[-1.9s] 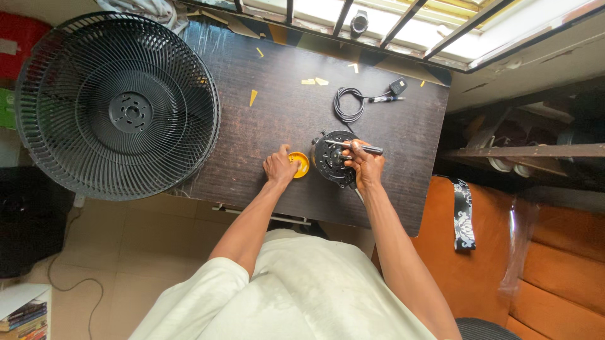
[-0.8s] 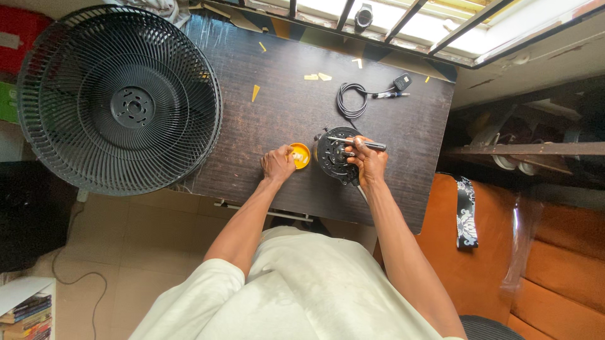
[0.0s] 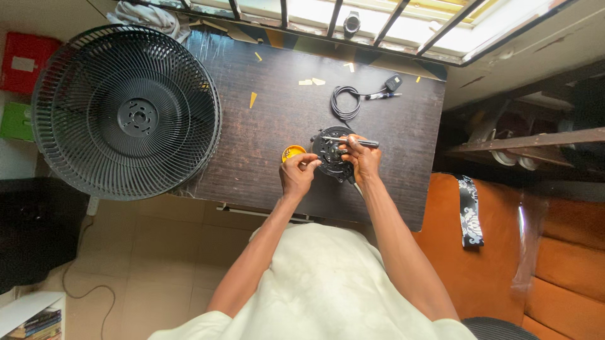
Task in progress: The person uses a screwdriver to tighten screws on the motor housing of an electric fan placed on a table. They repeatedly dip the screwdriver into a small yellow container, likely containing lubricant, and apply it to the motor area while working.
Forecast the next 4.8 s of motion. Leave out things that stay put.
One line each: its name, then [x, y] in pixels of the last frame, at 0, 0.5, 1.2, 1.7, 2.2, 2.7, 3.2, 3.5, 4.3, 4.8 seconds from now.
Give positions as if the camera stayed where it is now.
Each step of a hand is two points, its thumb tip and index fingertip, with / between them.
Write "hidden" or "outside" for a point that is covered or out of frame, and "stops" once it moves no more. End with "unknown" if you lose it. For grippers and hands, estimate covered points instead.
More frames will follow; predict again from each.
black-handled screwdriver: [356, 142] [354, 140] [358, 141] [357, 141] [357, 142] [357, 141] [368, 143] [375, 155] [350, 157] [348, 160]
left hand: [318, 162]/[314, 158] [332, 158]/[330, 155] [331, 158]/[329, 156] [331, 157]/[329, 156] [328, 159]/[330, 157] stops
right hand: [351, 138]/[349, 136] [351, 138]/[349, 135] [353, 137]/[350, 134] [353, 138]/[350, 136] [353, 138]/[350, 135] [353, 138]/[350, 135] [365, 139]/[361, 135] [365, 155]/[367, 149] [341, 157]/[345, 151] [341, 161]/[341, 153]

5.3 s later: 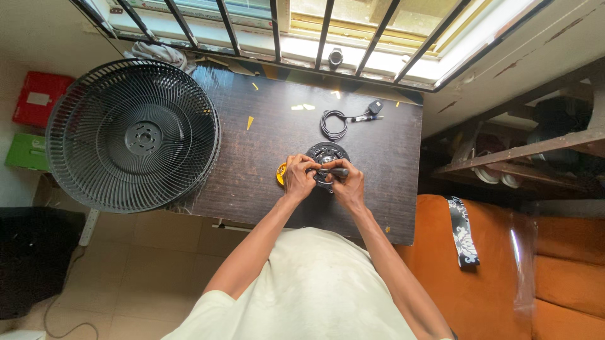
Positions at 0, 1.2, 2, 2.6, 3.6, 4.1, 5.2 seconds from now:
left hand: [314, 173]/[319, 167] [318, 172]/[314, 166] [315, 174]/[318, 163] [321, 171]/[320, 166] [322, 175]/[318, 166] [328, 185]/[310, 149] [328, 186]/[311, 148]
right hand: [329, 175]/[328, 166] [313, 161]/[332, 170] [324, 160]/[339, 164] [322, 156]/[337, 144] [328, 165]/[334, 158] [330, 171]/[330, 159] [327, 163]/[334, 156]

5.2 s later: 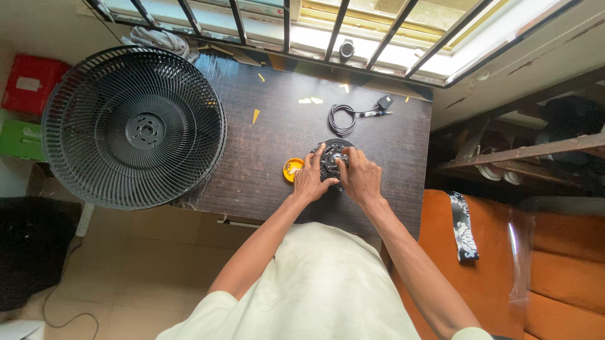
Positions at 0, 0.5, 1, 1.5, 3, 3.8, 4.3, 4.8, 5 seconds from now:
black-handled screwdriver: [343, 159] [340, 158] [337, 158] [335, 158] stops
right hand: [339, 161]/[346, 153] [335, 159]/[344, 150] [333, 161]/[342, 150] [332, 163]/[339, 148] [332, 163]/[337, 146] [333, 161]/[339, 148] [331, 164]/[337, 147] stops

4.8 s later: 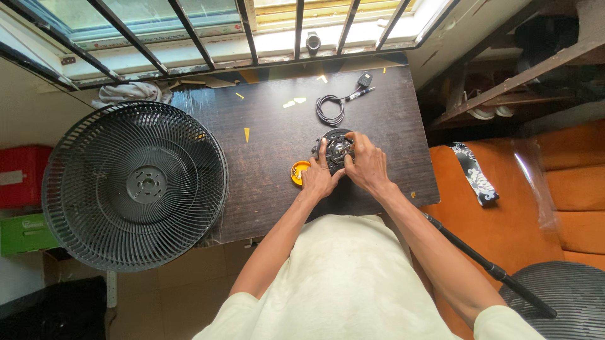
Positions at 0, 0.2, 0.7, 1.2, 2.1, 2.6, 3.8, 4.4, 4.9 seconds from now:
black-handled screwdriver: [349, 150] [345, 149] [349, 149] [355, 149] [366, 162] [387, 147] [377, 147] [370, 146] [368, 148]
black fan motor housing with pole: [338, 151] [338, 151] [339, 149] [342, 150] [351, 150] [347, 151] stops
left hand: [344, 172]/[321, 139] [343, 172]/[321, 138] [344, 170]/[322, 138] [347, 172]/[323, 139] [350, 168]/[325, 138] [347, 171]/[334, 142] [349, 168]/[321, 143] stops
right hand: [348, 155]/[349, 136] [346, 154]/[346, 137] [346, 154]/[353, 141] [351, 153]/[360, 140] [357, 165]/[355, 158] [377, 149]/[376, 144] [367, 153]/[368, 148] [361, 153]/[366, 135] [366, 153]/[362, 138]

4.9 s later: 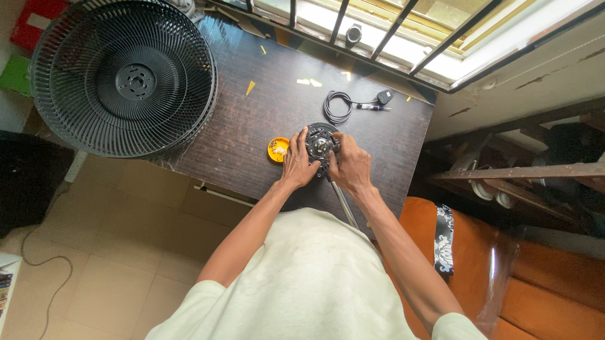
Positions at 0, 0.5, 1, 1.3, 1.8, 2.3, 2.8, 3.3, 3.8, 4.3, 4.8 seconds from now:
black-handled screwdriver: [336, 147] [339, 149] [344, 147] [354, 139] [353, 138] [344, 138] [341, 137] [345, 135] [344, 136] [355, 133] [353, 130]
left hand: [318, 164]/[302, 127] [318, 165]/[303, 128] [319, 164]/[304, 126] [319, 164]/[315, 129] [320, 164]/[316, 129] [320, 165]/[316, 129] [321, 164]/[316, 128] [320, 165]/[316, 129] [321, 164]/[316, 128] [321, 164]/[303, 126] [321, 165]/[312, 130]
right hand: [332, 152]/[335, 136] [328, 148]/[340, 150] [337, 150]/[337, 144] [348, 142]/[350, 135] [346, 141]/[347, 134] [341, 141]/[343, 125] [337, 136]/[340, 123] [342, 136]/[347, 110] [344, 138]/[344, 118] [345, 132]/[348, 130] [342, 129]/[343, 126]

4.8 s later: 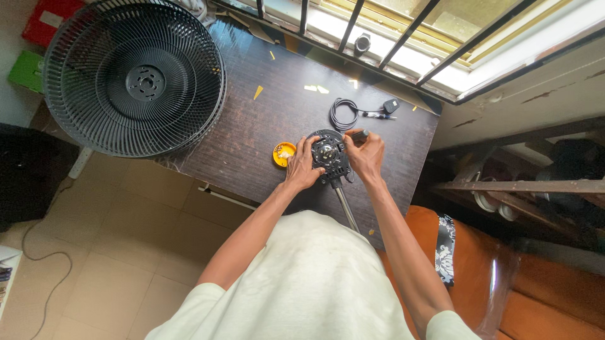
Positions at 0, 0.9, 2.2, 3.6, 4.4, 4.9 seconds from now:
black-handled screwdriver: [356, 138] [338, 133] [337, 137] [335, 138] stops
left hand: [324, 171]/[315, 136] [323, 171]/[319, 139] [323, 172]/[317, 141] [322, 171]/[316, 140] [323, 172]/[316, 140] [315, 156]/[318, 141]
right hand: [346, 136]/[346, 134] [331, 140]/[337, 119] [334, 142]/[331, 121] [326, 137]/[338, 121] [325, 138]/[338, 119] [335, 147]/[329, 119]

